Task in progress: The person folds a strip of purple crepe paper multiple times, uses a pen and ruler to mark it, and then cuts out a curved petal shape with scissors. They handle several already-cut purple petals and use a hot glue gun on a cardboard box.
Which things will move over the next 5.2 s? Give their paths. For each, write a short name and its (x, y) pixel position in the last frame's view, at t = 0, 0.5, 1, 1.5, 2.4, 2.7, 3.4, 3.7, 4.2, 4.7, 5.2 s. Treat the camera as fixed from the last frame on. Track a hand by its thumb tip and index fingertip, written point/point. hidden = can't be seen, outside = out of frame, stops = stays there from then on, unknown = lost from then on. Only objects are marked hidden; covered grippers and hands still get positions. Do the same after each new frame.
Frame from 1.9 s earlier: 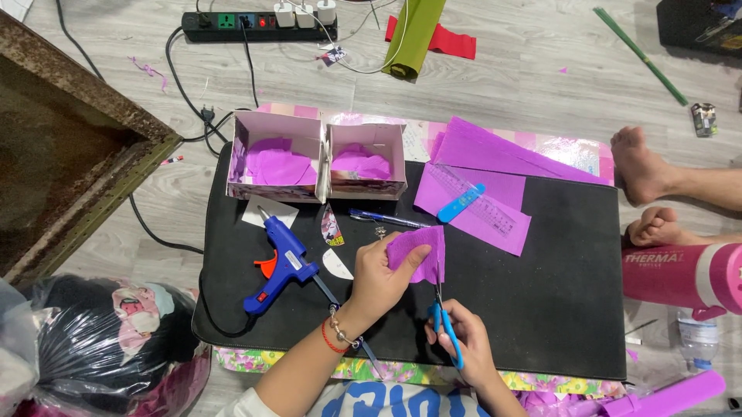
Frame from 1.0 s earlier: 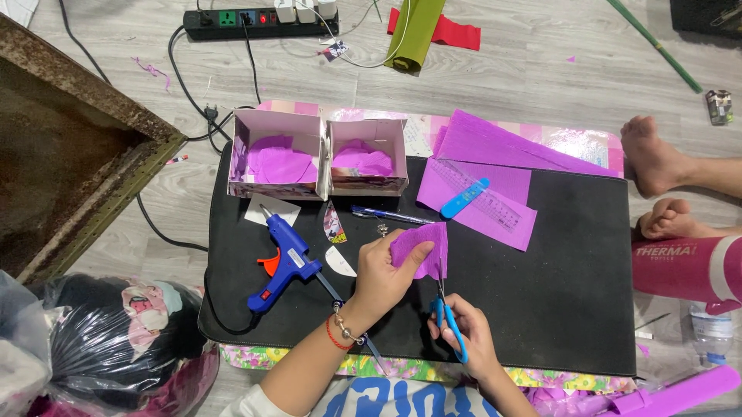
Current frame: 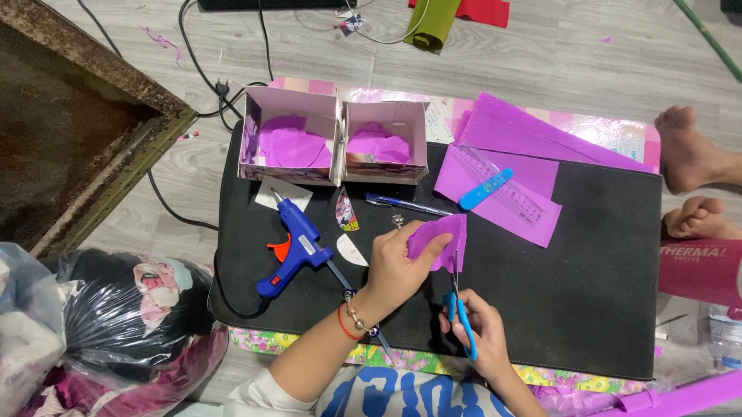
right hand: (452, 321)/(450, 319) (454, 322)/(450, 319) (461, 325)/(454, 315) (468, 330)/(444, 317) (455, 322)/(452, 316) stops

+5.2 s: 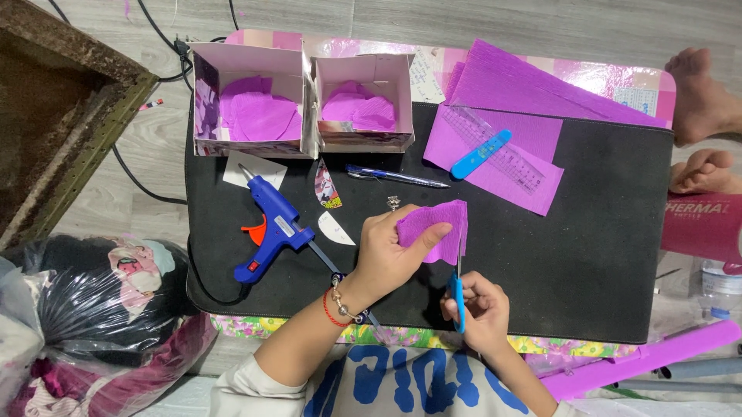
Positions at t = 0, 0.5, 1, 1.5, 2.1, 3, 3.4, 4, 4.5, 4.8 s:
blue-handled scissors: (458, 284) (460, 282) (462, 282) (466, 281) (468, 279) (469, 275) (499, 249) (516, 247) stops
folded purple crepe paper: (434, 231) (437, 233) (438, 235) (440, 238) (444, 241) (444, 240) (409, 210) (410, 220) (421, 237) (413, 223)
thin purple crepe paper sliver: hidden hidden hidden hidden hidden (476, 243) (458, 209) (458, 209) (458, 203) (640, 252)
left hand: (448, 230)/(433, 230) (449, 232)/(437, 229) (451, 232)/(436, 232) (455, 235)/(439, 235) (460, 240)/(444, 237) (459, 238)/(439, 242) (422, 207)/(416, 212) (424, 212)/(416, 222) (435, 230)/(424, 242) (427, 224)/(412, 236)
right hand: (447, 302)/(451, 299) (449, 302)/(453, 300) (450, 300)/(454, 299) (453, 300)/(456, 297) (457, 299)/(459, 295) (458, 294)/(460, 295) (500, 272)/(509, 259) (453, 232)/(468, 228) (458, 229)/(464, 229) (632, 281)/(625, 288)

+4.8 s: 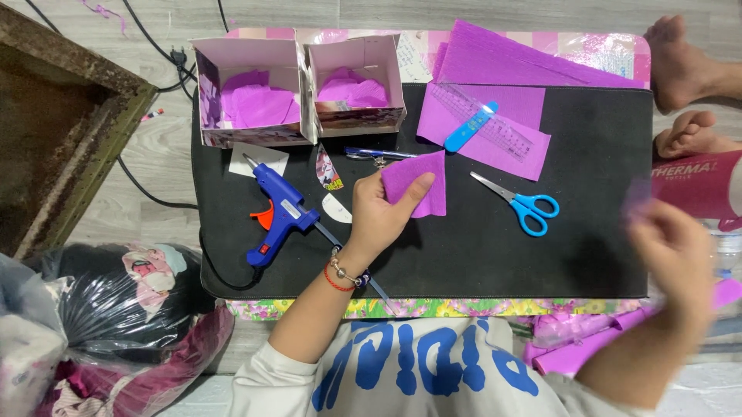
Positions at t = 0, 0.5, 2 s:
folded purple crepe paper: (416, 184) (441, 209) (466, 237)
left hand: (430, 182)/(416, 198) (455, 209)/(451, 204) (466, 237)/(463, 228)
right hand: (633, 233)/(628, 240) outside/(713, 210) (465, 245)/(467, 249)

